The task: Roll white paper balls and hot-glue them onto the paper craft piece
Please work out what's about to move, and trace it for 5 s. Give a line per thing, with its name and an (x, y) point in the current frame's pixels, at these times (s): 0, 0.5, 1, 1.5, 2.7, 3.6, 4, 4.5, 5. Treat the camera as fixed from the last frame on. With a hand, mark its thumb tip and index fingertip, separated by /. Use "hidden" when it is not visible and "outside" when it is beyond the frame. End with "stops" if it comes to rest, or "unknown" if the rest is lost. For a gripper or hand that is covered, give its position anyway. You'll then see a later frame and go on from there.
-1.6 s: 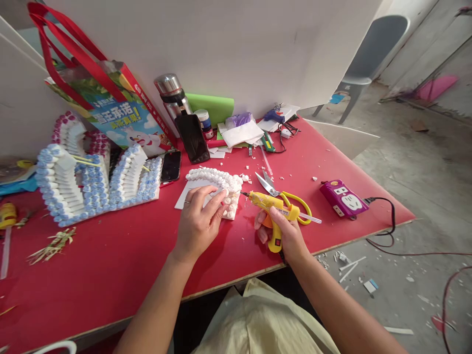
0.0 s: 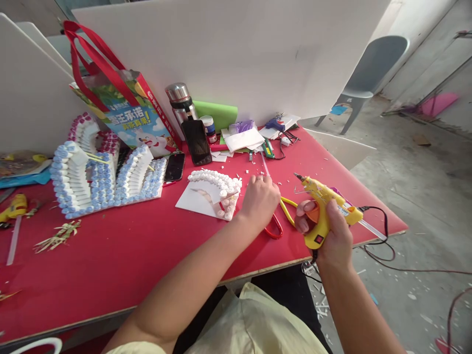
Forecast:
yellow hot glue gun: (325, 202) (271, 211) (244, 220) (243, 224) (242, 221) (245, 216) (242, 219) (243, 224) (243, 224)
small white paper ball: hidden (201, 216) (205, 204) (206, 208) (207, 208) (205, 206) (206, 207) stops
left hand: (266, 193)/(269, 195) (202, 222)/(203, 211) (200, 209)/(201, 199) (201, 212)/(202, 204) (201, 213)/(203, 204) (199, 212)/(201, 203) (201, 213)/(203, 204) stops
right hand: (329, 201)/(308, 212) (270, 212)/(260, 221) (234, 224)/(233, 238) (230, 228)/(233, 246) (229, 225)/(238, 247) (233, 219)/(234, 237) (230, 224)/(229, 236) (230, 229)/(238, 250) (229, 230)/(236, 253)

